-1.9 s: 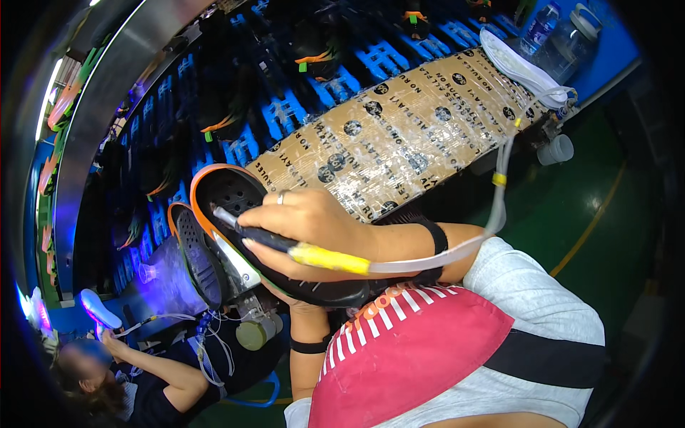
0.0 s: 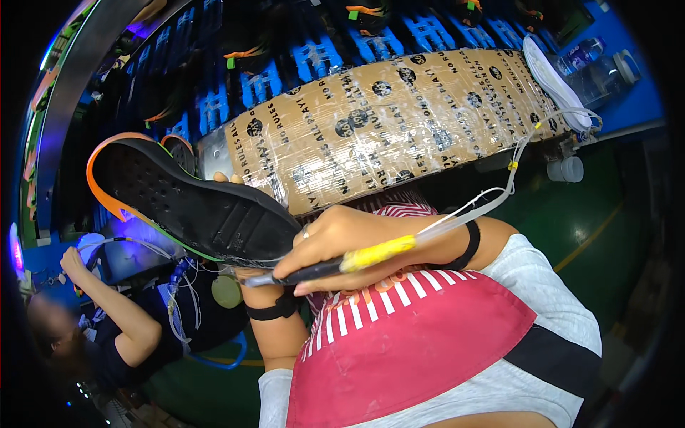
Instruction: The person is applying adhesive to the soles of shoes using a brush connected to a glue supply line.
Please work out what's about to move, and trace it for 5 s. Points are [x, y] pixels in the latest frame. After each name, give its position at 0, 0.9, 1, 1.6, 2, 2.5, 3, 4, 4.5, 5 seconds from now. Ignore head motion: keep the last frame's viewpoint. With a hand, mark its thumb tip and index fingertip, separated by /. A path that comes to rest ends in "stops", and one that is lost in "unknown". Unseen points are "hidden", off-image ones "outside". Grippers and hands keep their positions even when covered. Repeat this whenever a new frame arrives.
glue brush with yellow-taped handle: [319, 270] [347, 268] [350, 267] [345, 266] [353, 267] [358, 258] [348, 185] [373, 171] [389, 133] [389, 127]
black sole with orange-green rim: [193, 205] [244, 152] [248, 152] [296, 185] [291, 197] [285, 211] [304, 190] [241, 172] [244, 194] [229, 186]
left hand: [200, 221]/[213, 180] [189, 202]/[225, 167] [192, 197]/[229, 167] [263, 166]/[288, 173] unknown
right hand: [304, 293]/[279, 279] [336, 276]/[316, 273] [339, 277]/[319, 275] [337, 263]/[310, 267] [348, 260]/[319, 263] [346, 256]/[322, 258] [326, 211]/[316, 196] [349, 184]/[338, 164] [378, 144]/[363, 124] [377, 133]/[365, 116]

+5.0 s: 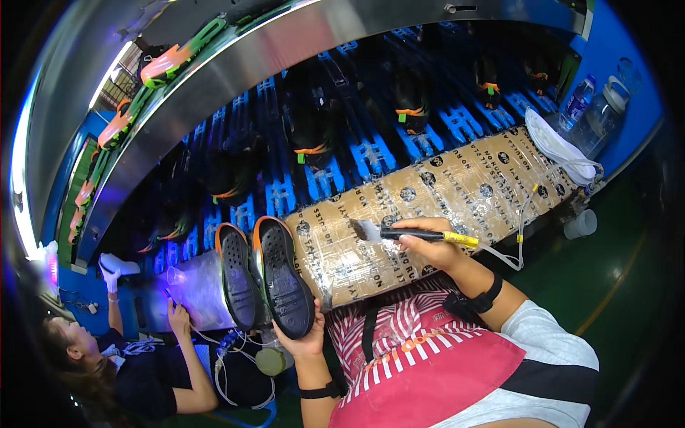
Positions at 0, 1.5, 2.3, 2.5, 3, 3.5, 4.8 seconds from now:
glue brush with yellow-taped handle: [412, 233] [450, 206] [457, 213] [453, 220] [444, 243] [370, 287] [360, 352]
black sole with orange-green rim: hidden [168, 66] [348, 270] [359, 272] [349, 275] [341, 285] [290, 280]
left hand: [272, 317]/[292, 294] [151, 82]/[144, 82] [352, 338]/[334, 330] [331, 323]/[350, 306] [332, 291]/[366, 272] [336, 297]/[365, 274] [291, 313]/[327, 282]
right hand: [403, 240]/[393, 226] [444, 206]/[434, 196] [451, 211]/[443, 200] [443, 220]/[436, 208] [429, 251]/[421, 236] [356, 284]/[354, 269] [349, 347]/[342, 339]

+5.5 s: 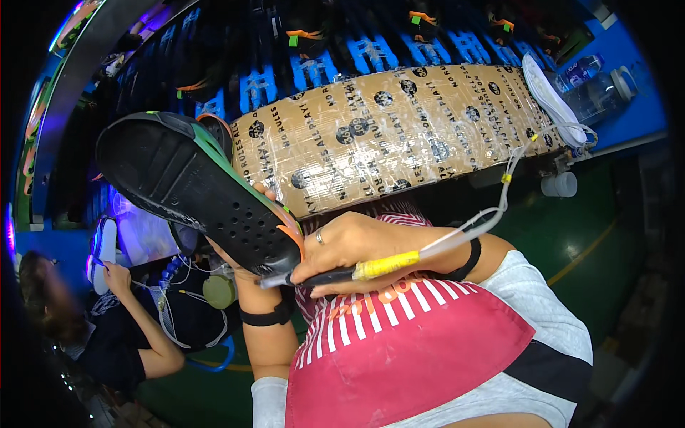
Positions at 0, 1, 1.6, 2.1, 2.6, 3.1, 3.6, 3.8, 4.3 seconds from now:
glue brush with yellow-taped handle: [334, 276] [340, 279] [348, 278] [348, 271] [370, 186] [373, 172] [340, 153] [303, 156] [313, 161]
black sole with orange-green rim: [201, 193] [277, 159] [304, 186] [296, 183] [231, 211] [298, 226] hidden hidden hidden
left hand: [200, 231]/[238, 180] [233, 201]/[265, 181] [268, 196]/[291, 187] [257, 190]/[282, 186] [212, 218]/[225, 185] [252, 237]/[306, 210] unknown
right hand: [318, 293]/[297, 279] [323, 281]/[305, 276] [339, 282]/[316, 281] [339, 272]/[319, 271] [353, 202]/[341, 177] [354, 181]/[343, 162] [303, 149]/[303, 129] [281, 150]/[286, 131] [280, 165]/[282, 140]

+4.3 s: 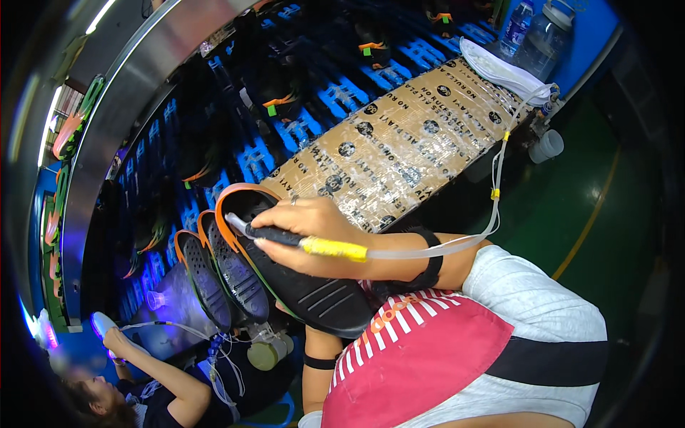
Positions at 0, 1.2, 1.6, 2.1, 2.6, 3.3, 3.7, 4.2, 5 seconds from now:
glue brush with yellow-taped handle: [287, 238] [298, 284] [303, 289] [312, 314] [323, 317] [349, 318] [357, 315] [353, 314] [368, 302]
black sole with orange-green rim: hidden hidden hidden [221, 265] [206, 277] [212, 254] [271, 243] [299, 261] [299, 270]
right hand: [263, 249]/[257, 229] [276, 293]/[262, 278] [284, 311]/[266, 295] [298, 318]/[284, 309] [313, 334]/[293, 329] [342, 327]/[323, 329] [353, 321]/[331, 328] [350, 318]/[331, 327] [356, 311]/[341, 311]

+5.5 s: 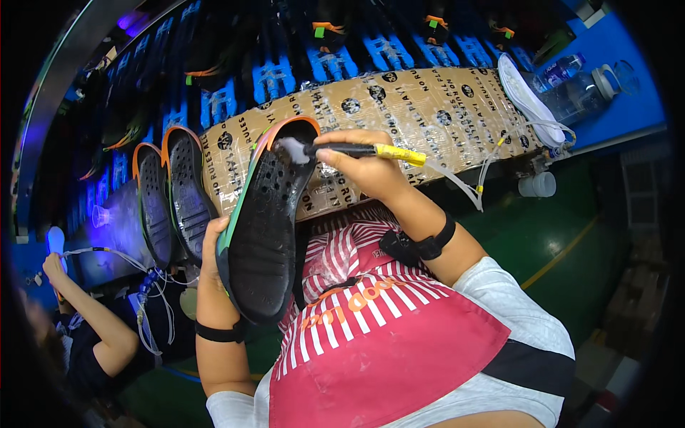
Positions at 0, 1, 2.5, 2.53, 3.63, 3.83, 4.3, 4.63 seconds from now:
glue brush with yellow-taped handle: [351, 150] [377, 130] [379, 124] [379, 123] [371, 132] [360, 133] [351, 121] [376, 121]
black sole with orange-green rim: [268, 219] [240, 211] outside hidden hidden hidden hidden hidden
left hand: [228, 217]/[263, 206] [231, 248]/[248, 221] [74, 111]/[159, 3] unknown
right hand: [317, 164]/[313, 150] [356, 128]/[353, 114] [364, 119]/[360, 112] [364, 119]/[361, 112] [346, 131]/[343, 122] [335, 131]/[332, 123] [336, 117]/[334, 107] [362, 113]/[357, 103]

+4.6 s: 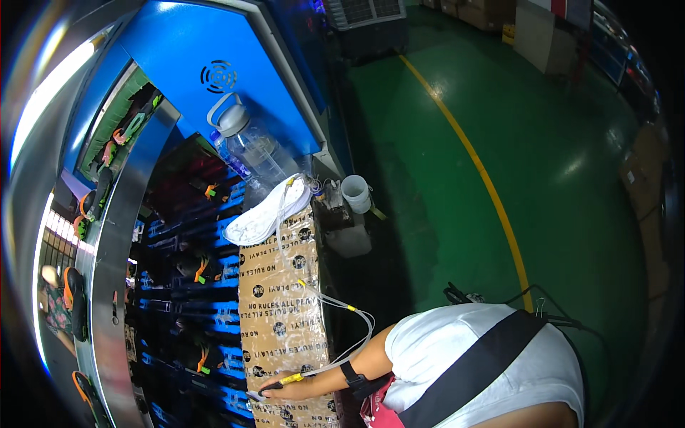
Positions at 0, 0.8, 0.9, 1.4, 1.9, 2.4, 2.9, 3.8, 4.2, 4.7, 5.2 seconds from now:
glue brush with yellow-taped handle: [274, 385] [283, 384] [282, 386] outside outside outside outside outside outside outside outside
right hand: [266, 398]/[260, 392] [279, 396]/[267, 391] [278, 397]/[265, 392] outside outside outside outside outside outside outside outside

